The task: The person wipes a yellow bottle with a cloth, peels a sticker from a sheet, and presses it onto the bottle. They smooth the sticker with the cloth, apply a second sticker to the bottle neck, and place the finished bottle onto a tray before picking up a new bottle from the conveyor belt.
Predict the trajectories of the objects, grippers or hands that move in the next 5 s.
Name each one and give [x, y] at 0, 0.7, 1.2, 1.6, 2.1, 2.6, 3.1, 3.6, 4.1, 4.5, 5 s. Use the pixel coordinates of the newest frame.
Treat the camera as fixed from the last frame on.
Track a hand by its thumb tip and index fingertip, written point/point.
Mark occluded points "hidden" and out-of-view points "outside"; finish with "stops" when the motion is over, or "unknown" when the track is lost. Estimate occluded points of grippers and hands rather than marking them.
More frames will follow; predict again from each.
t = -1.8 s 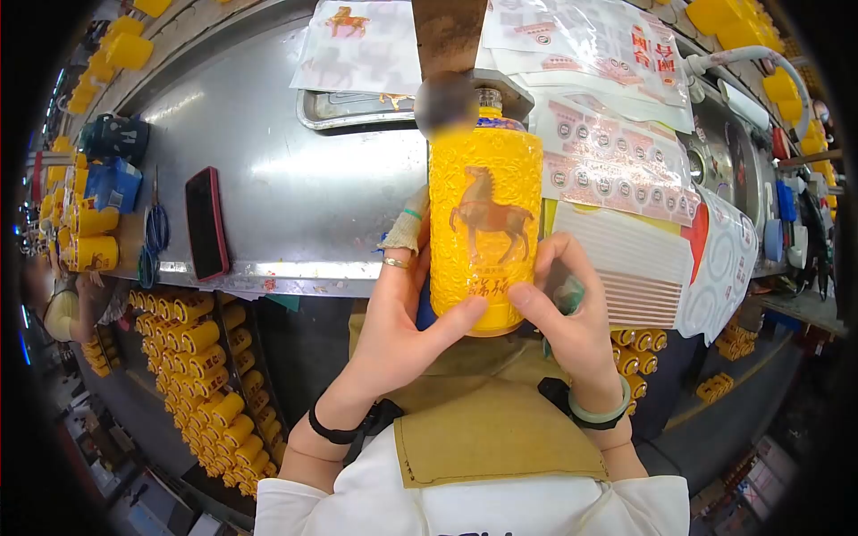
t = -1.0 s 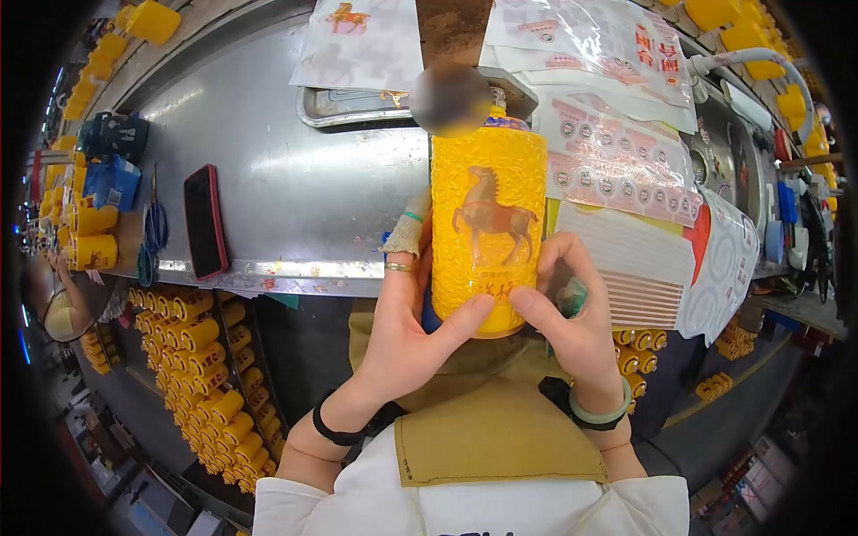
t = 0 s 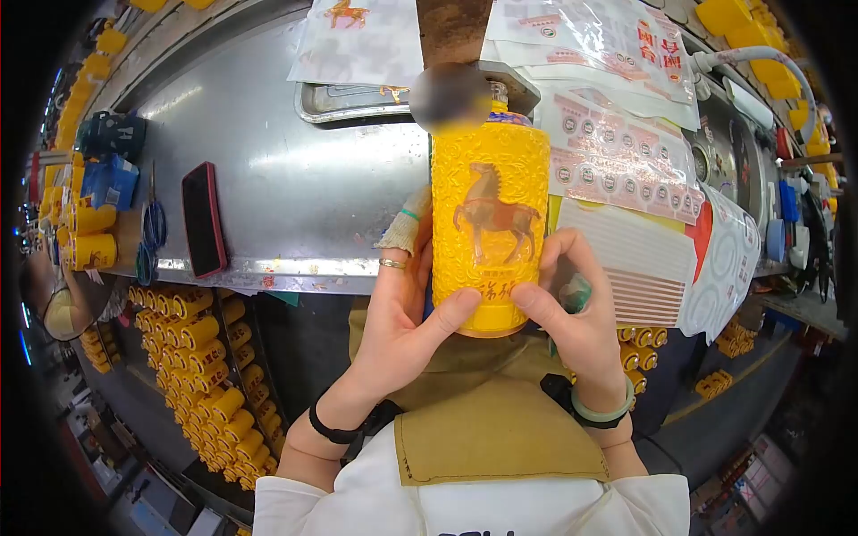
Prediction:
green and black scraper: [571, 292] [573, 291] [568, 284] [565, 278] [494, 245] [516, 314] [541, 312] [566, 299] [543, 323] [562, 311] [566, 309]

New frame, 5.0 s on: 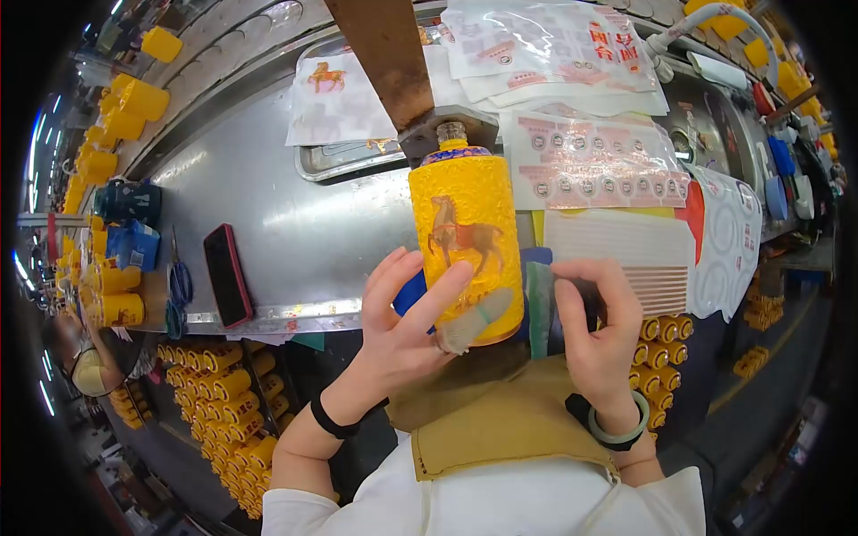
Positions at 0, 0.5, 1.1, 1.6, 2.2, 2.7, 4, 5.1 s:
yellow bottle with horse decal: [466, 241] [465, 240] [466, 241] [465, 241] [466, 242] [466, 242] [474, 258] [680, 417]
green and black scraper: [550, 308] [510, 326] [507, 331] [538, 321] [566, 264] [545, 218] [677, 239] hidden
left hand: [477, 322]/[486, 302] [472, 317]/[443, 284] [488, 326]/[423, 257] [487, 325]/[421, 258] [502, 333]/[501, 310] [502, 320]/[492, 280] [476, 241]/[467, 217] [332, 311]/[369, 303]
right hand: [563, 286]/[562, 274] [517, 302]/[513, 287] [514, 305]/[511, 291] [547, 297]/[548, 287] [573, 260]/[577, 219] [546, 226]/[552, 175] [673, 201]/[684, 183] [694, 429]/[693, 429]

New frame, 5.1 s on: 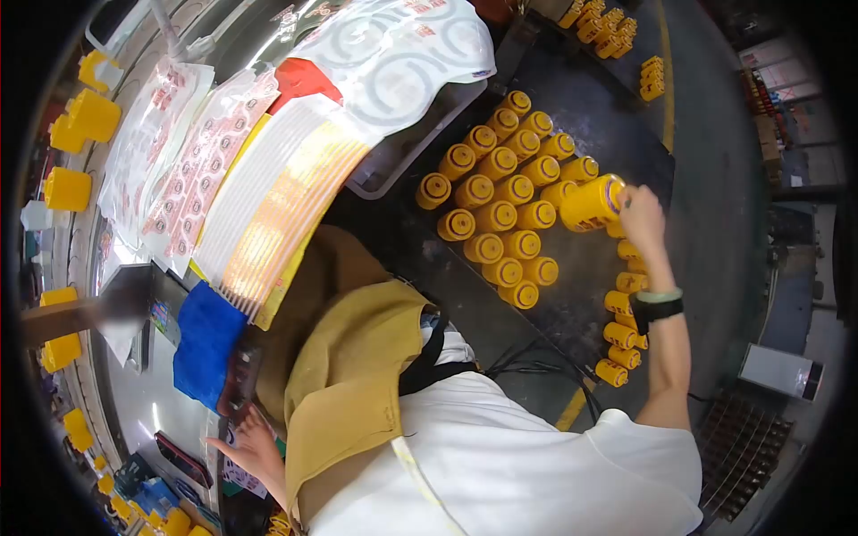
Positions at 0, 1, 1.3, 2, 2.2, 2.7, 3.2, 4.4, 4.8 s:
plain yellow bottle: hidden hidden [42, 221] [42, 221] [57, 179] [42, 212] hidden [152, 341] [163, 340]
plain yellow bottle: hidden hidden [39, 280] [54, 233] [53, 222] [67, 369] [111, 408] [117, 403] [117, 403]
left hand: [208, 427]/[231, 401] [199, 429]/[207, 410] [213, 458]/[212, 457] [51, 205]/[41, 224] [53, 201]/[42, 214] [65, 355]/[53, 359] [109, 400]/[94, 417] [138, 338]/[133, 330] [146, 337]/[135, 333]
right hand: [622, 196]/[623, 197] [567, 235]/[573, 234] [540, 140]/[544, 128] unknown

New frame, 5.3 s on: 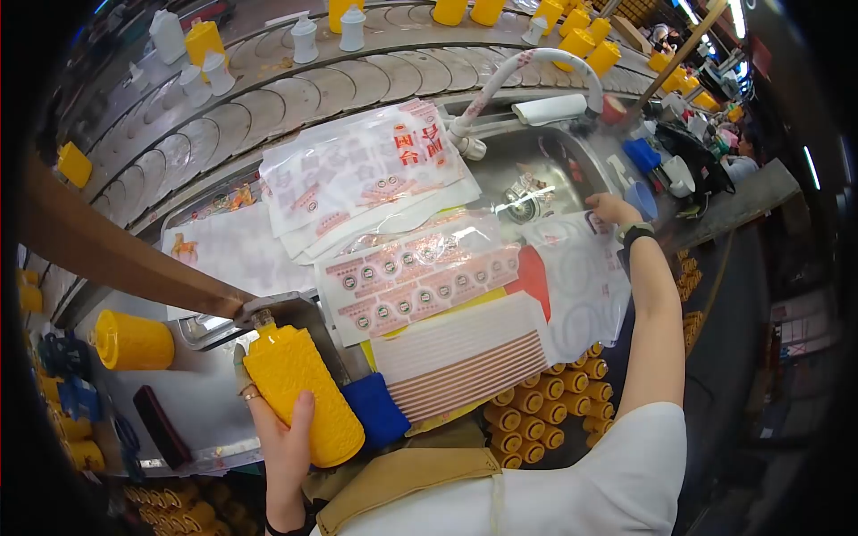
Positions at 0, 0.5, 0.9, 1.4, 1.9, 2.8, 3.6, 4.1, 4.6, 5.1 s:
plain yellow bottle: [302, 391] [303, 393] [301, 392] [300, 393] [288, 393] [292, 391] [264, 386] [271, 382] [273, 381] [279, 385]
green and black scraper: hidden hidden hidden hidden [431, 336] [340, 347] [321, 315] [321, 303] [318, 305] [330, 304]
blue patterned sticker strip: [594, 222] [597, 222] [551, 149] [504, 205] [389, 317] [311, 290] [289, 341] [286, 336] [287, 336] [293, 340]
left hand: [297, 392]/[257, 358] [300, 395]/[261, 361] [300, 394]/[262, 361] [309, 394]/[262, 353] [298, 394]/[227, 349] [311, 405]/[246, 349] [304, 386]/[213, 342] [305, 384]/[239, 344] [302, 383]/[247, 345] [295, 389]/[248, 349]
right hand: [593, 208]/[587, 202] [597, 206]/[593, 203] [548, 181]/[546, 177] [502, 197]/[506, 203] [393, 286]/[398, 315] [299, 332]/[295, 279] [282, 328]/[291, 250] [289, 322]/[292, 246] [291, 322]/[287, 250] [301, 323]/[305, 280]

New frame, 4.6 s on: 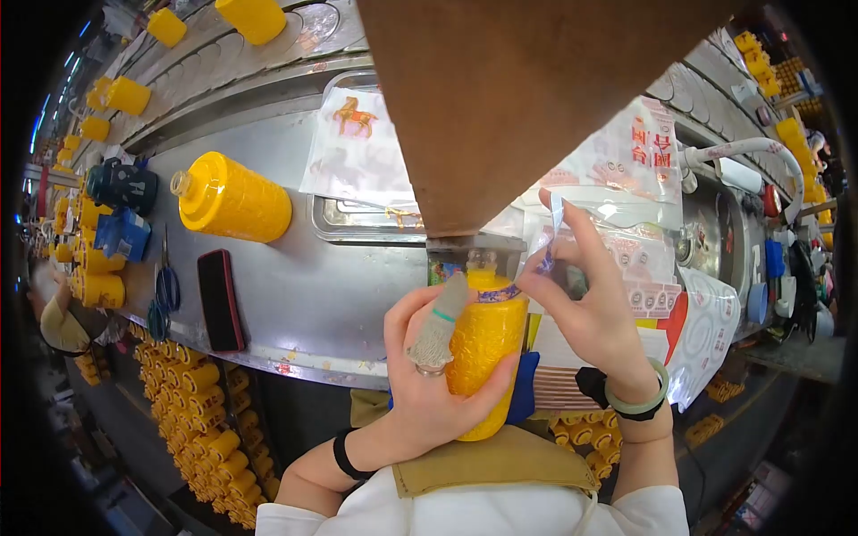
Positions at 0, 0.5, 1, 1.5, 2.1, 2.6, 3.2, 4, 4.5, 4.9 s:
green and black scraper: [572, 283] [572, 282] [559, 345] [558, 349] [563, 338] [558, 349] [560, 348] [557, 349] [552, 346] [580, 337]
blue patterned sticker strip: [501, 292] [499, 295] [485, 295] stops
left hand: [505, 356]/[474, 295] [489, 358]/[464, 296] [500, 363]/[467, 300] [497, 359]/[468, 302] [492, 360]/[463, 299] [499, 371]/[466, 301] [496, 371]/[458, 296] [504, 369]/[470, 304] [499, 373]/[464, 302] [476, 380]/[443, 296]
right hand: [527, 284]/[557, 201] [530, 287]/[547, 239] [511, 330]/[509, 297] [505, 329]/[507, 298] [513, 322]/[516, 294] [513, 323]/[512, 299] [513, 324]/[512, 300] [508, 326]/[505, 303] [506, 325]/[504, 301] [527, 319]/[528, 295]

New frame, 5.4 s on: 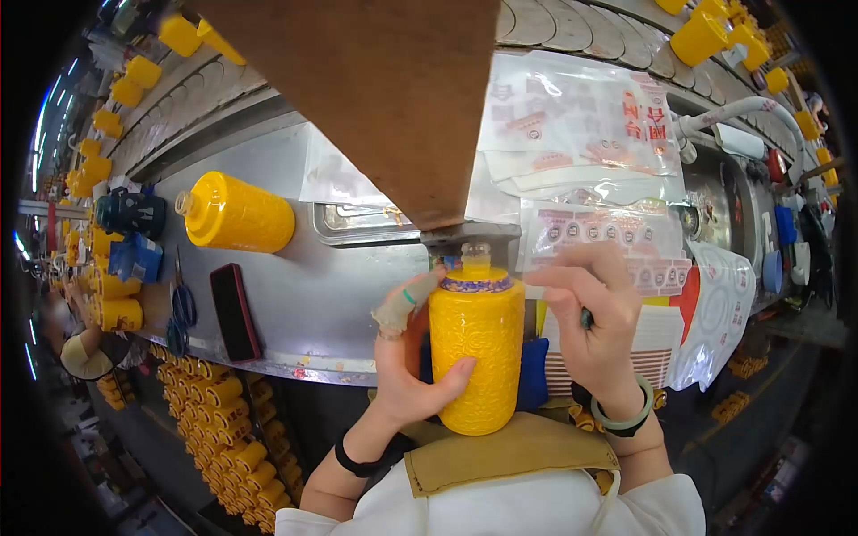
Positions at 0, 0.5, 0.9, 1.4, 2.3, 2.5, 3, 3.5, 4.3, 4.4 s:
green and black scraper: [586, 318] [571, 332] [553, 341] [560, 343] [573, 346] [538, 400] [518, 412] [520, 419] [520, 414] [515, 409]
blue patterned sticker strip: [477, 284] [476, 286] [473, 287] [474, 288] [485, 288] [488, 287] [492, 280] stops
left hand: [479, 363]/[436, 281] [480, 359]/[439, 291] [479, 361]/[447, 295] [477, 361]/[452, 292] [367, 309]/[437, 263] [333, 291]/[427, 275] [343, 283]/[432, 265] [361, 283]/[436, 261] [369, 280]/[431, 259] [371, 281]/[432, 261]
right hand: [534, 291]/[537, 281] [519, 312]/[518, 286] [507, 324]/[500, 287] unknown

